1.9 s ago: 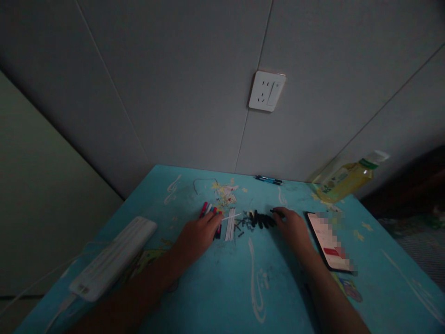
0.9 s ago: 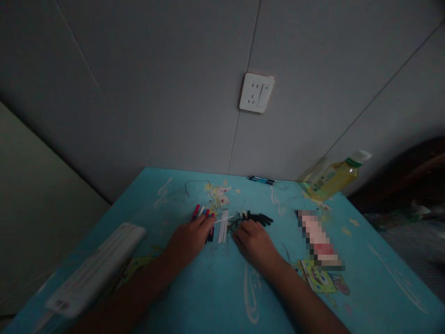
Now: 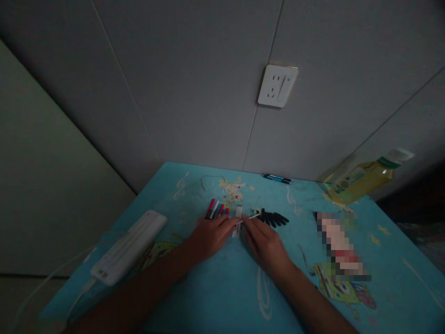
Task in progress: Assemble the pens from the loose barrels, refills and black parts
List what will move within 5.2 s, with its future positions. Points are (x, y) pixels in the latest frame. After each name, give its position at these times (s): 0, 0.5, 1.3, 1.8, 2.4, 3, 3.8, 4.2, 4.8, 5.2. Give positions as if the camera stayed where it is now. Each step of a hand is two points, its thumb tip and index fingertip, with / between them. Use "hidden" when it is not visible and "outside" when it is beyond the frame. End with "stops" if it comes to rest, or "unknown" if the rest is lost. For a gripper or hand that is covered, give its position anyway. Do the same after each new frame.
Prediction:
pink pen barrel: hidden (236, 248) (233, 235) (232, 236) (232, 237) (233, 241) (239, 233) (239, 229) (233, 228) (229, 224)
white pen refill: (250, 217) (251, 221) (230, 220) (233, 219) hidden hidden hidden hidden hidden hidden
left hand: (232, 229)/(239, 220) (236, 248)/(241, 241) (232, 235)/(234, 231) (229, 235)/(230, 235) (232, 237)/(234, 233) (231, 241)/(237, 235) (233, 237)/(246, 221) (230, 224)/(231, 218) (228, 221)/(229, 210) (222, 213)/(221, 202)
right hand: (248, 234)/(241, 217) (251, 233)/(245, 226) (250, 234)/(243, 224) (250, 234)/(244, 230) (253, 237)/(247, 234) (248, 235)/(243, 228) (246, 240)/(239, 232) (247, 237)/(243, 233) (239, 238)/(234, 247) (239, 240)/(235, 247)

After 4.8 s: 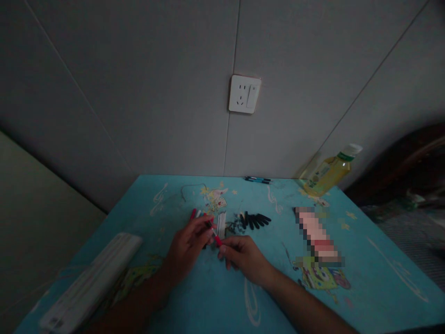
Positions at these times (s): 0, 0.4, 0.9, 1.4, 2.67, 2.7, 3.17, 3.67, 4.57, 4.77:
pink pen barrel: (215, 237) (210, 234) (188, 219) (184, 220) (184, 207) (184, 206) (187, 209) (190, 209) stops
left hand: (209, 231)/(210, 219) (202, 223)/(201, 212) (187, 208)/(186, 201) (184, 206)/(185, 200) (190, 219)/(195, 212) (190, 219)/(195, 212) (192, 219)/(198, 212) (193, 220)/(198, 217) stops
right hand: (221, 247)/(218, 257) (222, 249)/(219, 257) (223, 250)/(220, 253) (224, 249)/(219, 249) (215, 194)/(214, 194) (215, 194)/(214, 194) (217, 190)/(214, 189) unknown

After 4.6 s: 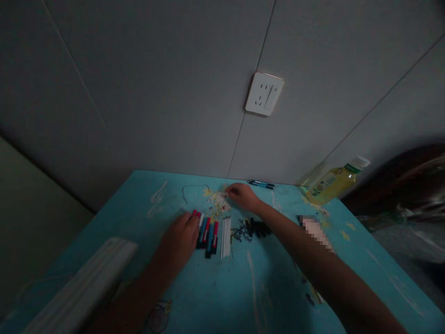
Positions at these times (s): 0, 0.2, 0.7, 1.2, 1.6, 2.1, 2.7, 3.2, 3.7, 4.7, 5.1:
blue pen barrel: (261, 186) (261, 186) (261, 186) (261, 187) (260, 189) (222, 239) (226, 240) (228, 247) stops
black pen grip: hidden hidden hidden hidden hidden hidden (239, 239) (238, 246) (233, 249) (232, 246) (231, 246)
left hand: (196, 225)/(200, 225) (196, 225)/(200, 225) (195, 225)/(199, 225) (195, 225)/(199, 224) (199, 225)/(203, 221) (216, 239)/(223, 226) (213, 245)/(222, 238) (220, 252)/(224, 246) stops
right hand: (229, 194)/(225, 193) (228, 195)/(224, 195) (221, 196)/(218, 197) (252, 189)/(248, 185) (266, 189)/(265, 188) (232, 246)/(226, 240) (250, 237)/(247, 249) (247, 246)/(244, 251) (240, 255)/(234, 252) (244, 250)/(237, 247) (237, 198)/(233, 197)

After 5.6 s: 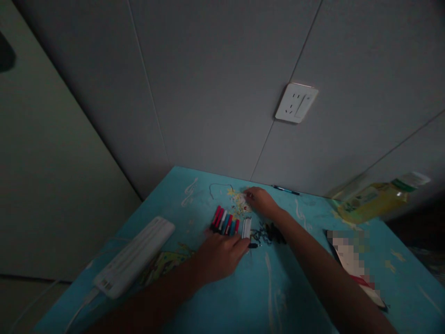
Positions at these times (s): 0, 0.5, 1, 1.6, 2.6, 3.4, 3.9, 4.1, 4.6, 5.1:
blue pen barrel: (250, 245) (251, 249) (250, 250) (247, 248) (246, 254) (252, 254) (253, 252) (252, 250) hidden hidden
black pen grip: (254, 245) (255, 249) (254, 250) (252, 249) (254, 254) (261, 256) (261, 254) (259, 252) (267, 245) (277, 239)
left hand: (244, 249)/(246, 244) (245, 253)/(248, 248) (245, 253)/(248, 248) (244, 251)/(248, 247) (240, 253)/(243, 255) (245, 256)/(251, 250) (245, 255)/(250, 249) (245, 254)/(251, 248) (236, 246)/(255, 241) (233, 240)/(251, 235)
right hand: (247, 197)/(244, 194) (267, 219)/(263, 218) (270, 222)/(263, 219) (267, 240)/(260, 234) (254, 259)/(258, 259) (258, 263)/(256, 252) (261, 259)/(257, 253) (261, 260)/(256, 250) (269, 249)/(263, 244) (280, 239)/(276, 235)

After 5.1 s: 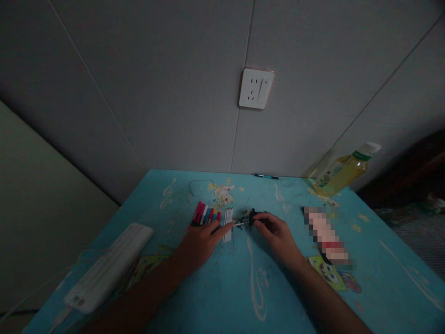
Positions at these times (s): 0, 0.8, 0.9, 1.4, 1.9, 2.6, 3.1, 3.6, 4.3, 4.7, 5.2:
black pen grip: (254, 223) (269, 210) (268, 215) (275, 208) (276, 210) (273, 214) stops
white pen refill: (241, 224) (237, 220) (237, 220) (238, 219) (237, 223) (234, 214) (227, 212) (235, 219) (223, 218) hidden hidden
left hand: (215, 232)/(232, 223) (213, 231)/(228, 221) (212, 231)/(228, 221) (212, 231)/(227, 221) (213, 232)/(230, 224) (211, 228)/(224, 217) (207, 227)/(219, 213) (217, 232)/(230, 218) (207, 217)/(214, 203) (223, 233)/(226, 226) (214, 222)/(211, 212)
right hand: (257, 223)/(254, 219) (269, 215)/(268, 210) (269, 216)/(268, 213) (280, 212)/(278, 208) (272, 214)/(270, 211) (257, 224)/(251, 219) (243, 223)/(241, 219) (246, 220)/(241, 212) (231, 219)/(224, 209) (229, 230)/(224, 221) (221, 238)/(216, 237)

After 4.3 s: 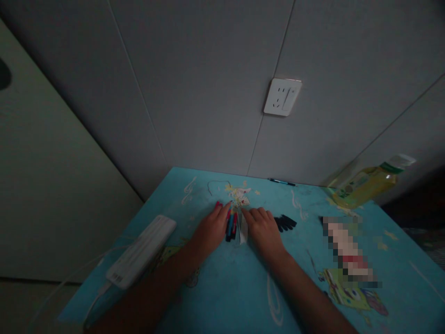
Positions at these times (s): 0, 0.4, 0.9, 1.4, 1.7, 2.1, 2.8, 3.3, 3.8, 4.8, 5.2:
blue pen barrel: hidden hidden (237, 225) (226, 215) (212, 208) (209, 206) (206, 202) (210, 203) (211, 203) (213, 204) hidden
blue and black pen: (282, 182) (282, 182) (282, 182) (282, 182) (282, 182) (282, 182) (282, 182) (282, 182) (282, 182) (281, 185) (249, 208)
left hand: (225, 216)/(232, 204) (241, 233)/(244, 227) (234, 221)/(231, 212) (223, 206)/(220, 201) (211, 197)/(210, 192) (212, 206)/(217, 203) (210, 217)/(215, 216) (211, 216)/(216, 213) (211, 216)/(217, 215) (222, 218)/(227, 217) (235, 224)/(241, 210)
right hand: (249, 221)/(242, 211) (246, 231)/(242, 222) (240, 238)/(234, 237) (222, 314)/(220, 293) (220, 300)/(221, 294) (227, 271)/(225, 269) (246, 190)/(241, 184) (244, 191)/(238, 186) (243, 190)/(237, 185) (287, 184)/(283, 183) (260, 212)/(255, 206)

